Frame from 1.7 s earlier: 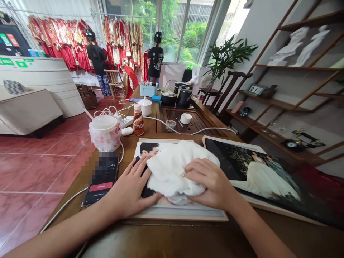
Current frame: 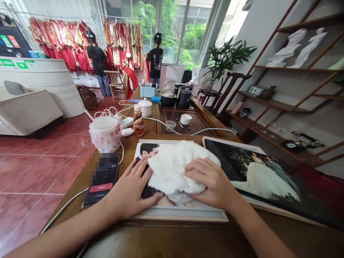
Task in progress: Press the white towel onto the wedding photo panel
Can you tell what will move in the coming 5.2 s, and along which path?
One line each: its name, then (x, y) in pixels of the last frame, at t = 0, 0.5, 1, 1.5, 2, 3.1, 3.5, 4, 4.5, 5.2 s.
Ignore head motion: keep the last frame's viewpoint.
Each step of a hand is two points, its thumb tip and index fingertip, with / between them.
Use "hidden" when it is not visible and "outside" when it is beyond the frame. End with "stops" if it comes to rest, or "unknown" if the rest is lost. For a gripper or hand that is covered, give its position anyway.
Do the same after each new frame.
white towel: (182, 170) (187, 165) (187, 164) (188, 165) (184, 170) (180, 172) (179, 174) (183, 169) (188, 164) (180, 174)

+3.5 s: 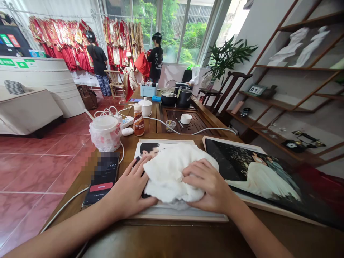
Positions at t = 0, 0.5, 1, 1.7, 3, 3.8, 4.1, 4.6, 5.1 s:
white towel: (179, 173) (183, 168) (188, 164) (179, 173) (178, 174) (177, 176) (183, 169) (181, 173) (177, 177)
right hand: (183, 195)/(185, 186) (183, 190)/(186, 182) (184, 187)/(188, 180) (182, 194)/(185, 186) (182, 198)/(187, 190) (181, 198)/(184, 190) (182, 193)/(184, 185) (181, 199)/(185, 189) (181, 202)/(184, 191)

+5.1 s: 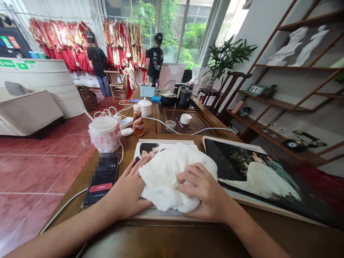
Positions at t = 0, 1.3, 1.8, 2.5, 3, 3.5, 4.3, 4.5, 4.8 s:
white towel: (176, 177) (178, 174) (175, 176) (185, 166) (183, 168) (183, 169) (183, 166) (179, 172) (185, 164)
right hand: (179, 202)/(182, 191) (179, 197)/(182, 187) (178, 200)/(180, 189) (182, 188)/(184, 180) (180, 191)/(183, 182) (181, 192)/(183, 183) (181, 189)/(184, 181) (179, 196)/(182, 186) (180, 187)/(184, 178)

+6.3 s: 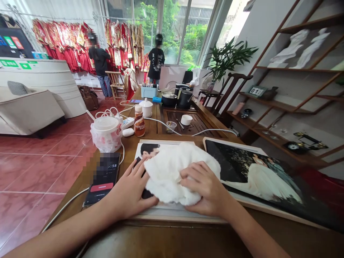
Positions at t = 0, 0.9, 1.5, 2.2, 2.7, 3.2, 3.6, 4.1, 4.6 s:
white towel: (180, 173) (183, 170) (177, 175) (184, 167) (181, 171) (179, 175) (183, 171) (177, 176) (176, 175)
right hand: (181, 195)/(184, 185) (182, 193)/(184, 184) (181, 200)/(182, 188) (182, 191)/(184, 182) (181, 196)/(182, 185) (182, 199)/(182, 188) (184, 196)/(184, 185) (187, 201)/(184, 191) (186, 198)/(183, 189)

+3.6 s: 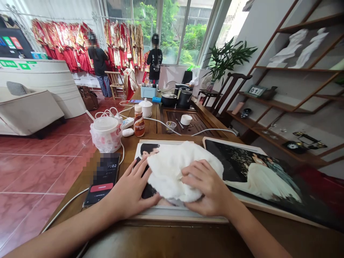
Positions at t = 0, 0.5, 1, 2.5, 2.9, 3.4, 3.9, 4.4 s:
white towel: (183, 171) (177, 177) (176, 175) (182, 167) (180, 166) (179, 168) (178, 170) (175, 174)
right hand: (184, 196)/(184, 186) (187, 201)/(184, 191) (186, 198)/(183, 189) (186, 189)/(184, 179) (186, 190)/(183, 180) (186, 191)/(183, 181) (185, 194)/(181, 183) (185, 197)/(181, 187)

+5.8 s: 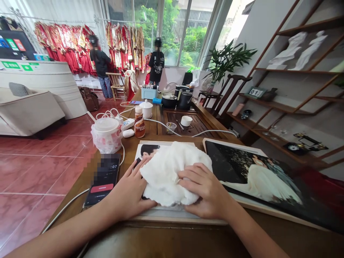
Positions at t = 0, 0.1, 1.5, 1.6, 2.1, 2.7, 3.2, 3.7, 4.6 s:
white towel: (175, 174) (177, 171) (180, 170) (179, 173) (175, 175) (177, 173) (180, 169) stops
left hand: (155, 200)/(161, 167) (157, 198)/(160, 166) (160, 196)/(161, 166) (158, 198)/(161, 166) (156, 199)/(162, 168) (156, 199)/(161, 167) (159, 196)/(161, 166) stops
right hand: (184, 198)/(180, 187) (187, 193)/(183, 184) (188, 193)/(185, 183) (186, 197)/(182, 186) (184, 200)/(180, 189) (186, 195)/(183, 186) (188, 191)/(185, 182) stops

